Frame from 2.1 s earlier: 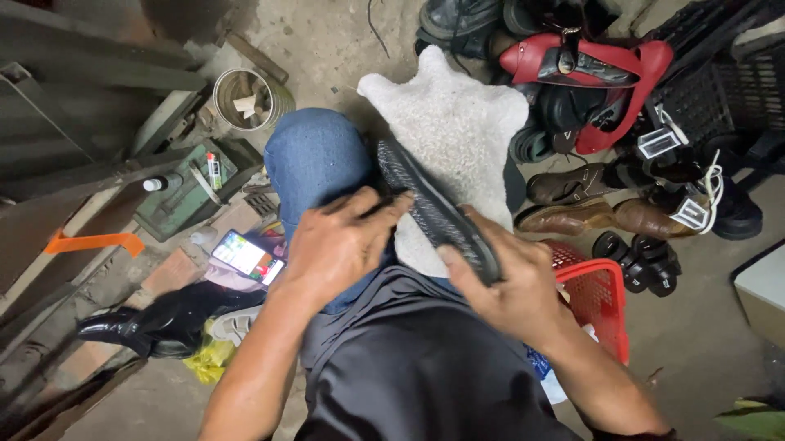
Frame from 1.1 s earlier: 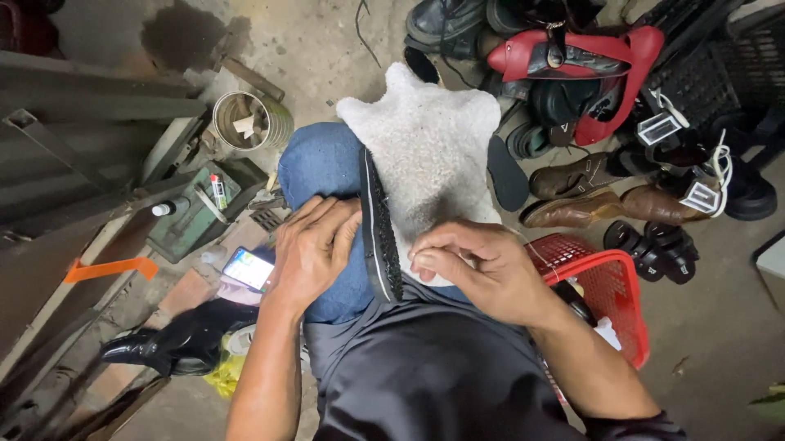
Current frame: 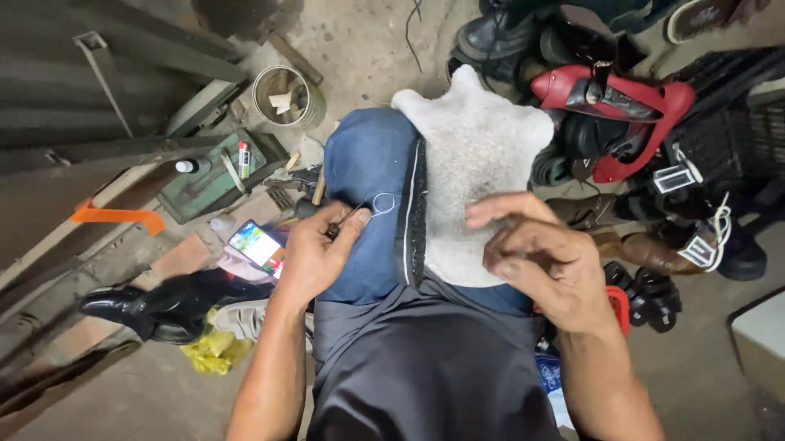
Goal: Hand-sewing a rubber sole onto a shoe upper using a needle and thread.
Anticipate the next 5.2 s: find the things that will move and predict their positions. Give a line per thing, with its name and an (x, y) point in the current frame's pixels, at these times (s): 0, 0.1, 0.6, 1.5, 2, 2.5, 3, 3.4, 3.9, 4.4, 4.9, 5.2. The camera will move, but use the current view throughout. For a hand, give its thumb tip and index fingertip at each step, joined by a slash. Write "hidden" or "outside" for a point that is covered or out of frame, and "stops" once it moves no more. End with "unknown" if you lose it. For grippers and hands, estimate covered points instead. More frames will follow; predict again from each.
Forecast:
black stitched shoe sole: (413, 212) (413, 212) (466, 208) (470, 205) (467, 206) (466, 203) (463, 204) (459, 204) (430, 207) (430, 207) (443, 208) (455, 207)
sewing awl: (343, 220) (343, 221) (394, 228) (411, 210) (412, 245) (389, 204) (402, 222) (405, 226) (134, 290) (350, 223) (406, 227) (415, 225)
white thread: (384, 203) (390, 202) (430, 195) (425, 188) (390, 194) (407, 189) (409, 190) (371, 215) (351, 209) (401, 190) (360, 206) (376, 205)
left hand: (363, 216)/(357, 235) (364, 210)/(367, 225) (405, 227)/(401, 216) (422, 213)/(421, 203) (435, 230)/(422, 253) (407, 200)/(394, 204) (418, 211)/(421, 212) (415, 226)/(396, 247) (162, 273)/(149, 288) (362, 216)/(361, 190) (416, 229)/(426, 206) (421, 221)/(434, 199)
right hand: (492, 262)/(485, 268) (476, 275)/(469, 260) (471, 238)/(480, 186) (487, 223)/(486, 181) (485, 226)/(482, 185) (482, 227)/(485, 185) (477, 225)/(478, 187) (467, 230)/(471, 189) (546, 225)/(541, 198) (443, 206)/(452, 194) (530, 198)/(527, 221) (464, 286)/(486, 199)

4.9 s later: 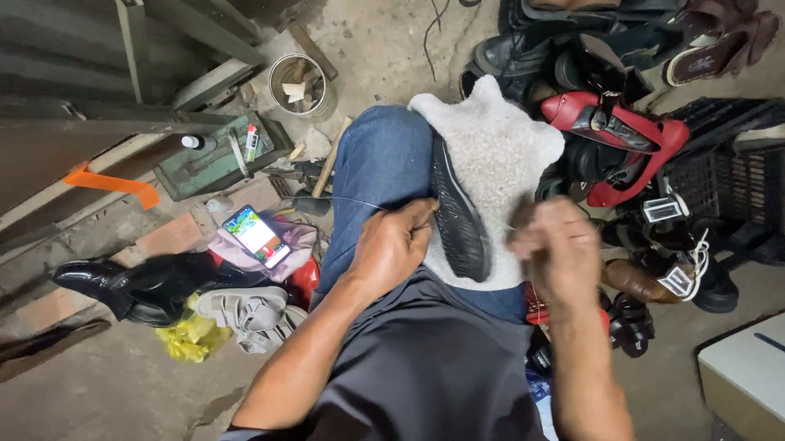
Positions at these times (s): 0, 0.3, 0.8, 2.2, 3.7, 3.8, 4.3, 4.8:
black stitched shoe sole: (457, 211) (473, 210) (513, 212) (522, 216) (437, 215) (442, 218) (402, 217) (423, 214)
sewing awl: (417, 225) (429, 225) (461, 204) (466, 217) hidden hidden (358, 204) (359, 222)
white thread: (362, 203) (378, 204) (378, 204) (378, 204) hidden (396, 212) (388, 212) (380, 205)
left hand: (428, 228)/(439, 207) (435, 221)/(450, 201) (459, 230)/(471, 201) (458, 237)/(486, 229) (423, 199)/(419, 212) (430, 201)/(427, 212) (380, 219)/(354, 217) (386, 222)/(370, 234)
right hand: (545, 209)/(540, 232) (476, 287)/(504, 205) (543, 242)/(546, 234) (538, 244)/(538, 244) (487, 239)/(472, 242) (486, 220)/(469, 217) (477, 217)/(474, 186) (527, 275)/(527, 280)

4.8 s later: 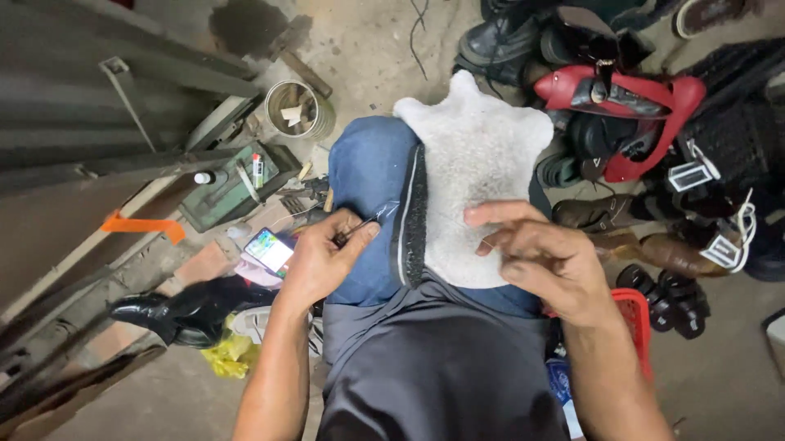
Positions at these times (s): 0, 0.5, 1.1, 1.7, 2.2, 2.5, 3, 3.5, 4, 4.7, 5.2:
black stitched shoe sole: (411, 217) (461, 208) (470, 208) (475, 207) (482, 202) (472, 203) (434, 211) (428, 208) (444, 213) (491, 194) (500, 198)
sewing awl: (350, 233) (377, 226) (417, 226) (356, 237) (375, 236) (385, 235) (399, 235) (403, 236) (411, 237) (429, 216) (442, 216)
white thread: (386, 211) (403, 206) (400, 205) (421, 207) (365, 206) (421, 199) (501, 197) (451, 235) (393, 211) stops
left hand: (375, 229)/(362, 242) (397, 221)/(387, 194) (429, 229)/(416, 245) (373, 242)/(373, 241) (117, 267)/(121, 261) (410, 224)/(402, 193) (407, 228)/(418, 216) (405, 229)/(416, 214) (420, 229)/(428, 215) (428, 238)/(436, 203) (447, 236)/(459, 219)
right hand: (499, 267)/(503, 272) (457, 247)/(468, 195) (470, 227)/(475, 241) (487, 219)/(489, 241) (503, 225)/(495, 220) (480, 235)/(490, 226) (568, 196)/(573, 197) (466, 232)/(464, 241) (466, 277)/(477, 221) (513, 221)/(515, 212) (523, 213)/(515, 251)

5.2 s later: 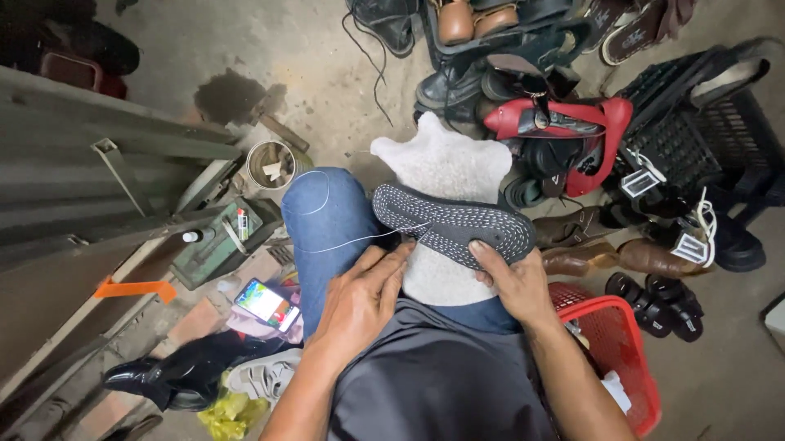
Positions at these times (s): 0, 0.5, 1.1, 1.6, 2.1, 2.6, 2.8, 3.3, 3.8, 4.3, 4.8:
black stitched shoe sole: (454, 225) (452, 228) (436, 236) (378, 246) (377, 247) (379, 248) (362, 256) (400, 242) (430, 230) stops
sewing awl: (397, 247) (397, 250) (383, 241) hidden hidden hidden (303, 267) (361, 272) (342, 262) (344, 268) (403, 288)
white thread: (365, 239) (365, 239) (365, 239) (391, 233) (393, 231) (392, 236) (393, 244) (372, 246) (371, 238) (374, 240) (407, 246)
left hand: (403, 265)/(414, 248) (401, 268)/(416, 249) (383, 259)/(408, 245) (343, 255)/(370, 244) (358, 247)/(369, 246) (365, 252)/(353, 258) (331, 272)/(303, 283) (391, 273)/(364, 269) (361, 261)/(351, 258) (361, 263)/(355, 237) (414, 283)/(418, 282)
right hand: (470, 236)/(471, 272) (471, 239)/(472, 273) (442, 267)/(449, 261) (428, 264)/(429, 241) (412, 262)/(406, 264) (404, 245)/(389, 222) (418, 244)/(409, 221) (443, 289)/(437, 248) (465, 248)/(484, 206) (475, 244)/(490, 208) (477, 250)/(481, 221)

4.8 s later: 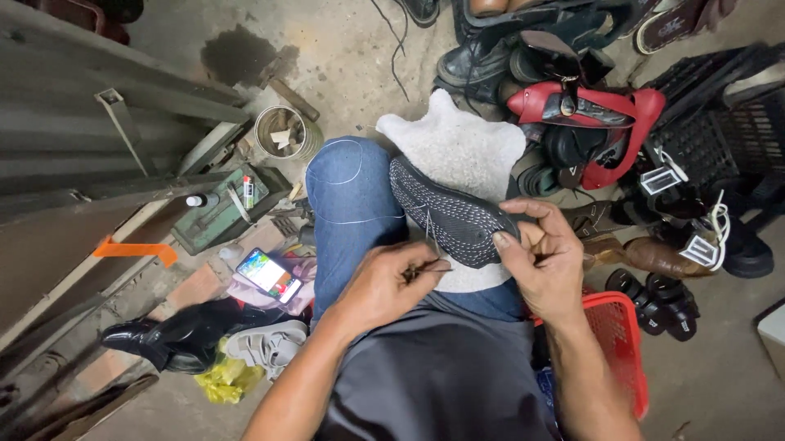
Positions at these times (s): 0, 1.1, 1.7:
black stitched shoe sole: (451, 213) (404, 222) (404, 222)
sewing awl: (417, 269) (101, 340) (359, 240)
white thread: (426, 227) (348, 228) (431, 206)
left hand: (430, 265)/(433, 264) (34, 334)/(59, 332) (373, 241)/(367, 199)
right hand: (497, 236)/(504, 207) (572, 178)/(568, 166) (477, 201)/(477, 209)

